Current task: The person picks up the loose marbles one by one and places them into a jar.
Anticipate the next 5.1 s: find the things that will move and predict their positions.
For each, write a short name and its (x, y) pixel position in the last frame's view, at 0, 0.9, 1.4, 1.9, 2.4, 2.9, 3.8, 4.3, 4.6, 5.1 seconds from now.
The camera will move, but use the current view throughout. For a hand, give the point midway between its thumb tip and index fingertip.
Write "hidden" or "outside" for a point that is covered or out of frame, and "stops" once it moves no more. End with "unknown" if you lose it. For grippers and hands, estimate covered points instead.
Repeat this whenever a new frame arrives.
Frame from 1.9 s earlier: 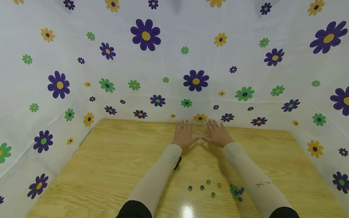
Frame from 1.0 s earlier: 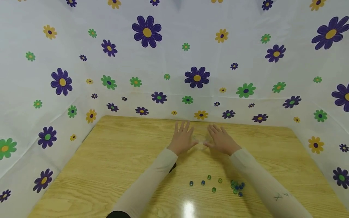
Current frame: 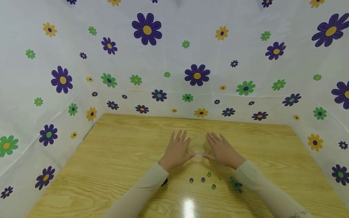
clear round jar: (198, 148) (197, 151) (195, 152) (194, 153) stops

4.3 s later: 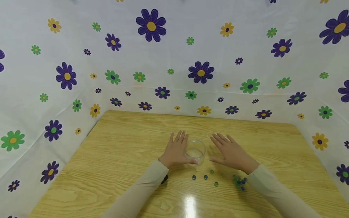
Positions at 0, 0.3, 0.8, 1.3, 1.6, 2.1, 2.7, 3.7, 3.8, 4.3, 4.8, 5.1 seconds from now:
right hand: (203, 145) (206, 152) (208, 157) (210, 159) (210, 160) (209, 166) (208, 177) (208, 181) (208, 181) (207, 180) stops

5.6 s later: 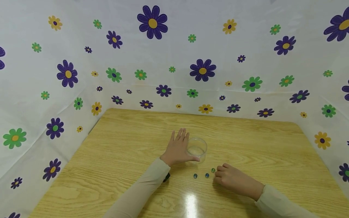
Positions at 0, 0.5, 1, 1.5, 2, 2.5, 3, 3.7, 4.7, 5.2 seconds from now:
green glass marble: hidden (221, 170) (224, 162) (221, 154) (212, 146) (209, 143) (205, 145) (190, 151) stops
right hand: (211, 176) (214, 168) (215, 159) (212, 151) (204, 143) (200, 141) (197, 143) (197, 142) (204, 145) (207, 148)

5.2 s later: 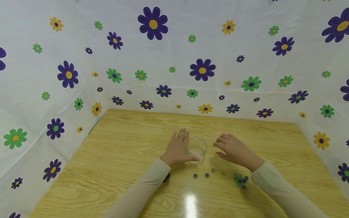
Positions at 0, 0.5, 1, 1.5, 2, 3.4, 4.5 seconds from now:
yellow-green glass marble: (224, 173) (224, 173) (224, 173) (224, 173) (224, 173) (222, 168) (217, 153)
right hand: (207, 147) (209, 153) (210, 160) (213, 169) (215, 170) (213, 164) (209, 151)

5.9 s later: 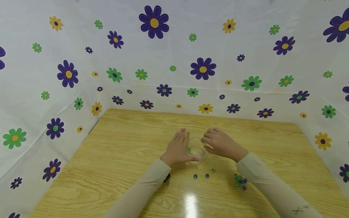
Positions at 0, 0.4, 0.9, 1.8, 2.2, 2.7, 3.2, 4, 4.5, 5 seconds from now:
yellow-green glass marble: (204, 144) (203, 144) (199, 146) (191, 148) stops
right hand: (196, 142) (195, 143) (196, 143) (199, 146) (200, 149) (203, 154) (205, 161) (205, 166) stops

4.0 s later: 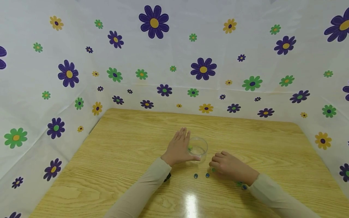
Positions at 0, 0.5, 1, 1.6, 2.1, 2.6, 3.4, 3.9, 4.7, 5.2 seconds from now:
green glass marble: (213, 170) (212, 169) hidden hidden hidden hidden hidden (208, 151) (204, 146) hidden
right hand: (205, 166) (205, 167) (205, 167) (205, 167) (205, 167) (206, 166) (205, 155) (201, 149) (196, 144) (197, 144)

